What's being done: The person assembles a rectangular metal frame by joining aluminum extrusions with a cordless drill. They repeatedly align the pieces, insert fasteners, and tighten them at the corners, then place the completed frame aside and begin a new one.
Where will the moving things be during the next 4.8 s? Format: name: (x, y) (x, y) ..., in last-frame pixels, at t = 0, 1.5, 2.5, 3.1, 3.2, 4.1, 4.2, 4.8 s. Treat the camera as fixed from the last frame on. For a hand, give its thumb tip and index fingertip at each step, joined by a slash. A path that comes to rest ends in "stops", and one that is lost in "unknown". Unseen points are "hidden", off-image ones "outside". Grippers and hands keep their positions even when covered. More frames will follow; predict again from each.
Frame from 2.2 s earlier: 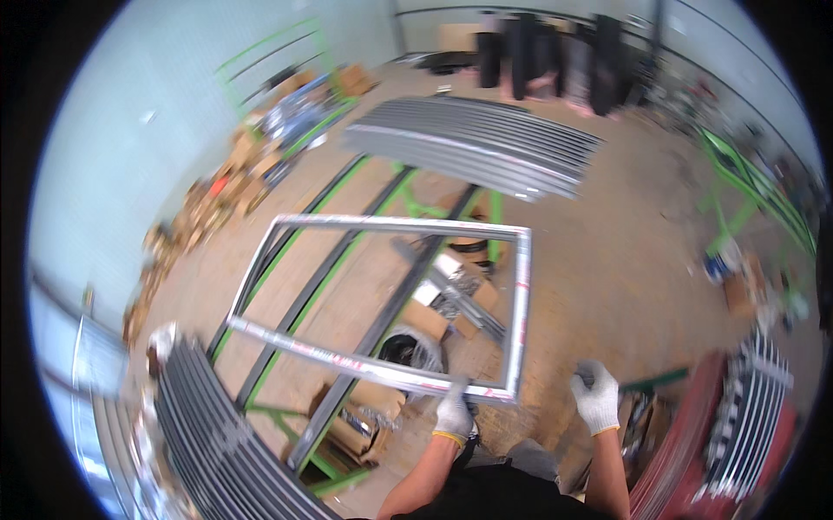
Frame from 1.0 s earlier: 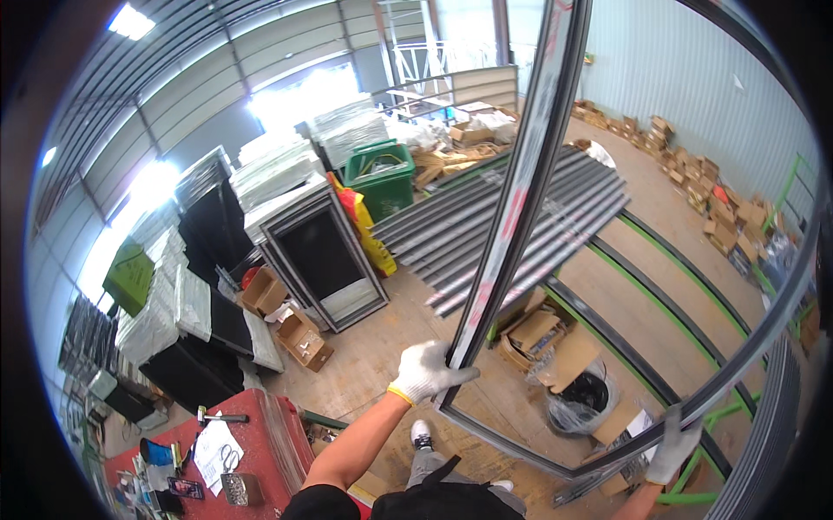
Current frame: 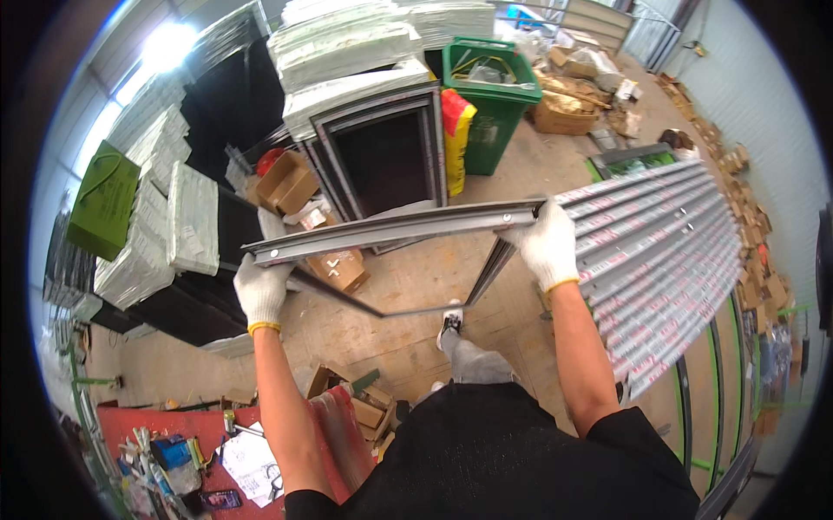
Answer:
assembled rectangular aluminum frame: (410, 260) (399, 167) (399, 167) (399, 167) (399, 167) (399, 167) (399, 167) hidden
long gray aluminum extrusion with printed film: hidden hidden (710, 357) (714, 385) (718, 385) (710, 381) (710, 380) (739, 392)
left hand: (292, 257)/(273, 256) (423, 192)/(415, 195) (605, 368)/(591, 374) (636, 400)/(620, 396) (630, 406)/(618, 402) (629, 407)/(619, 404) (628, 404)/(618, 402) (644, 420)/(635, 418)
right hand: (501, 229)/(529, 208) (505, 237)/(519, 240) (636, 390)/(631, 400) (653, 456)/(653, 465) (652, 493)/(651, 498) (643, 513)/(643, 508) (643, 504)/(641, 500) (649, 514)/(644, 519)

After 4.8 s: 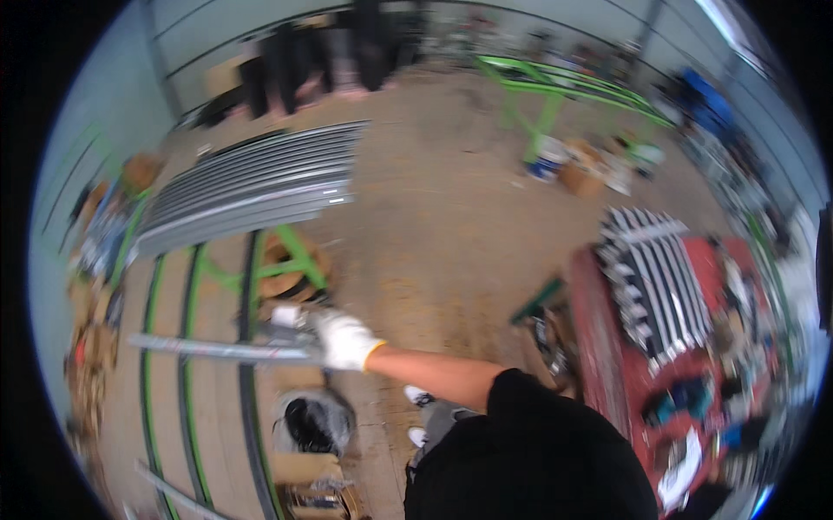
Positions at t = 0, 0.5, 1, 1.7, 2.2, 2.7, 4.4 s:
long gray aluminum extrusion with printed film: (180, 497) hidden hidden outside stops
long gray aluminum extrusion with printed film: (228, 350) (260, 348) (260, 348) (260, 348) (260, 348) (260, 348) (240, 346)
short aluminum extrusion with corner connectors: (651, 233) (651, 233) (647, 237) (635, 227) (542, 269) (426, 363) (302, 434)
left hand: (321, 504)/(335, 510) (383, 426)/(387, 442) (427, 387)/(433, 409) (477, 339)/(477, 338) (546, 258)/(512, 277) (435, 372)/(420, 382) (332, 482)/(332, 478)
right hand: (311, 347)/(316, 327) (534, 306)/(534, 299) (641, 239)/(640, 247) (635, 214)/(636, 219) (529, 275)/(535, 269) (449, 384)/(449, 376) (353, 357)/(350, 360)

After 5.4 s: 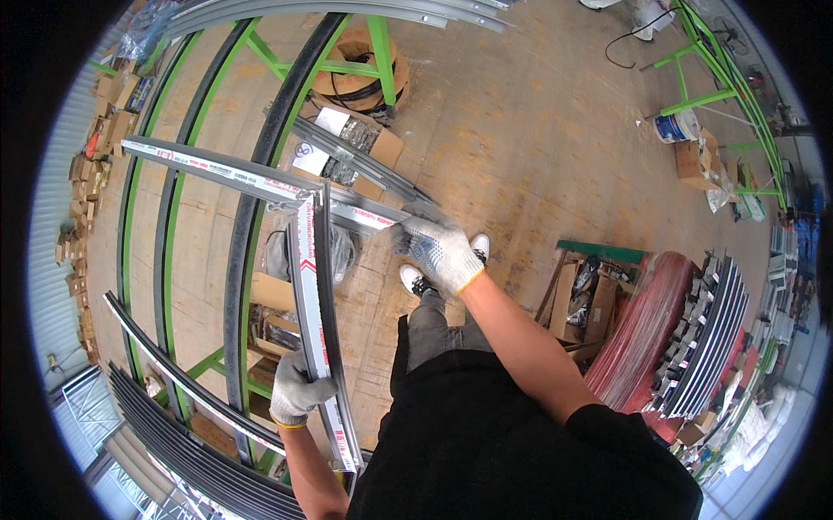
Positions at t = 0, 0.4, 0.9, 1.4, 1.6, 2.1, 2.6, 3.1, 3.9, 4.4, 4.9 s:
long gray aluminum extrusion with printed film: (258, 183) (254, 179) (254, 179) (257, 181) (258, 182) (263, 184) (266, 184) (266, 186) (262, 172) (230, 155) (211, 193)
short aluminum extrusion with corner connectors: (320, 331) (364, 335) (401, 331) (387, 335) (384, 335) (377, 333) (377, 329) (383, 326) (383, 331) (390, 330) (385, 313)
left hand: (330, 382)/(332, 374) (365, 387)/(358, 379) (353, 297)/(355, 303) (306, 175)/(319, 192) (310, 177)/(320, 190) (312, 179)/(318, 191) (314, 179)/(326, 192) (318, 182)/(328, 190) (264, 319)/(281, 327) (358, 449)/(385, 439) (354, 429)/(380, 422)
right hand: (409, 225)/(399, 211) (419, 252)/(406, 245) (409, 263)/(421, 260) (393, 263)/(405, 266) (390, 258)/(402, 263) (382, 256)/(401, 261) (381, 255)/(417, 232) (391, 242)/(423, 217) (401, 217)/(417, 190) (406, 163)/(415, 159) (391, 235)/(389, 231)

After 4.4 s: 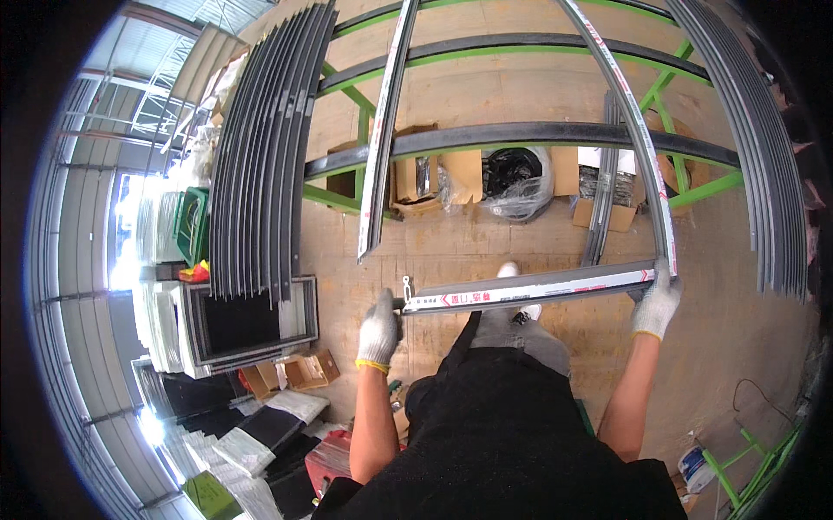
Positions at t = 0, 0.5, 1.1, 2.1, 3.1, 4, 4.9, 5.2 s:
long gray aluminum extrusion with printed film: (385, 114) (385, 114) (385, 114) (386, 133) (413, 138) (417, 142) (420, 156) (422, 163)
long gray aluminum extrusion with printed film: (629, 104) (631, 111) (602, 114) (609, 136) (646, 195) (632, 203) (610, 195) (595, 197)
short aluminum extrusion with corner connectors: (531, 289) (546, 279) (537, 284) (543, 285) (550, 285) (542, 284) (533, 287) (529, 287)
left hand: (380, 289)/(397, 313) (403, 280)/(419, 304) (367, 274)/(370, 270) (377, 265)/(379, 257) (434, 218)/(433, 226) (440, 217)/(446, 215) (439, 222)/(446, 221) (438, 224)/(445, 223)
right hand: (661, 258)/(657, 262) (617, 266)/(608, 261) (458, 295)/(458, 287) (460, 299)/(456, 294) (447, 295)/(446, 293) (449, 284)/(429, 306) (446, 289)/(421, 304) (445, 290)/(422, 309)

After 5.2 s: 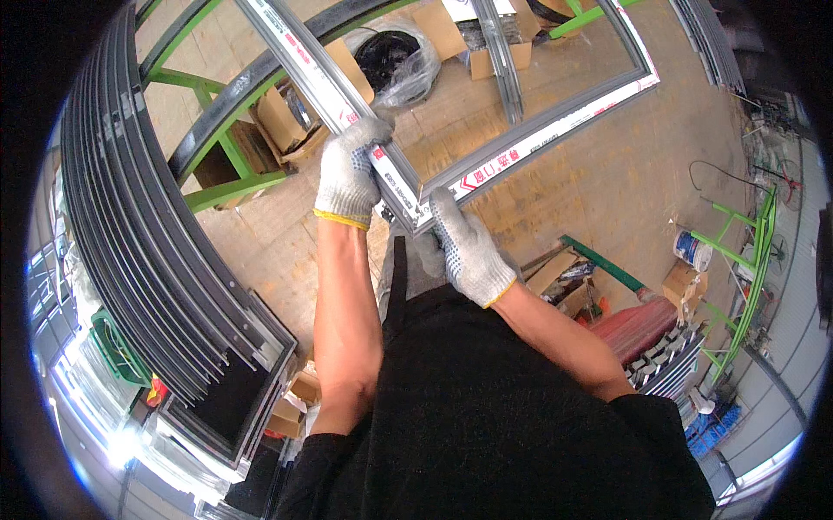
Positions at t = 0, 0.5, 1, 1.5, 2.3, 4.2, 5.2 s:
long gray aluminum extrusion with printed film: (312, 70) (317, 87) (315, 89) (317, 92) (272, 27) (246, 18) (246, 18)
long gray aluminum extrusion with printed film: (614, 16) (621, 22) (621, 24) (619, 20) outside outside outside
short aluminum extrusion with corner connectors: (541, 138) (538, 142) (538, 144) (536, 141) (532, 125) (526, 111) (526, 111)
teal cordless drill: hidden hidden hidden hidden hidden (546, 437) (624, 311)
left hand: (378, 123)/(383, 118) (375, 128)/(378, 126) (367, 131)/(374, 128) (371, 132)/(379, 128) (347, 212)/(376, 240) (491, 284)/(483, 284) (635, 174)/(631, 190)
right hand: (443, 191)/(421, 233) (437, 196)/(406, 229) (431, 200)/(402, 228) (427, 194)/(408, 237) (547, 144)/(538, 144) (543, 428)/(540, 431) (601, 300)/(620, 288)

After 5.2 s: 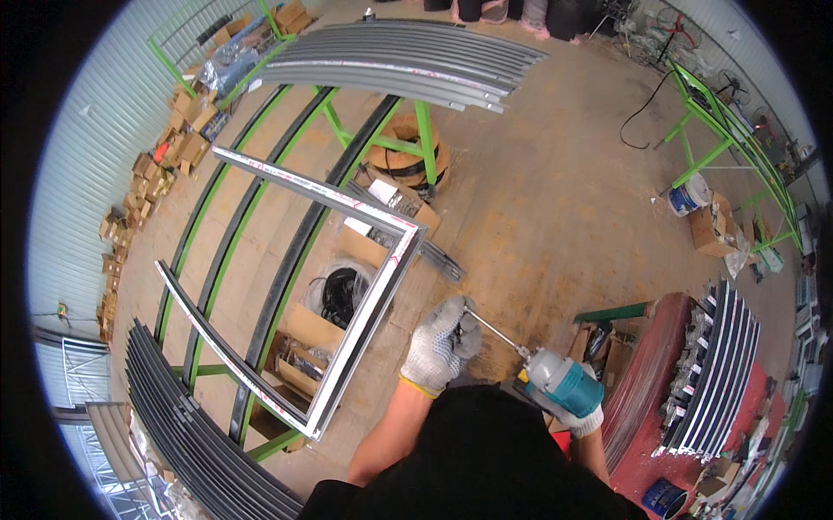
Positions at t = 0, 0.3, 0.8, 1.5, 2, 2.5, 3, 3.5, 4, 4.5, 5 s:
teal cordless drill: (560, 385) (546, 335) (511, 208) (463, 193) (451, 184) (450, 184) (451, 186) (448, 184) (448, 185) (467, 165) (505, 193)
left hand: (453, 301)/(466, 310) (421, 280)/(431, 286) (438, 276)/(446, 277) (416, 276)/(417, 277) (413, 260)/(417, 265) (413, 258)/(419, 262) (414, 257)/(418, 260) (413, 256)/(416, 261) (412, 259)/(417, 263) (445, 274)/(451, 271) (410, 265)/(413, 261)
right hand: (532, 393)/(535, 375) (523, 352)/(522, 330) (506, 234)/(492, 217) (472, 204)/(447, 204) (463, 197)/(447, 201) (462, 197)/(439, 203) (462, 199)/(434, 202) (460, 200)/(438, 201) (459, 202)/(435, 199) (471, 181)/(453, 176) (494, 211)/(488, 195)

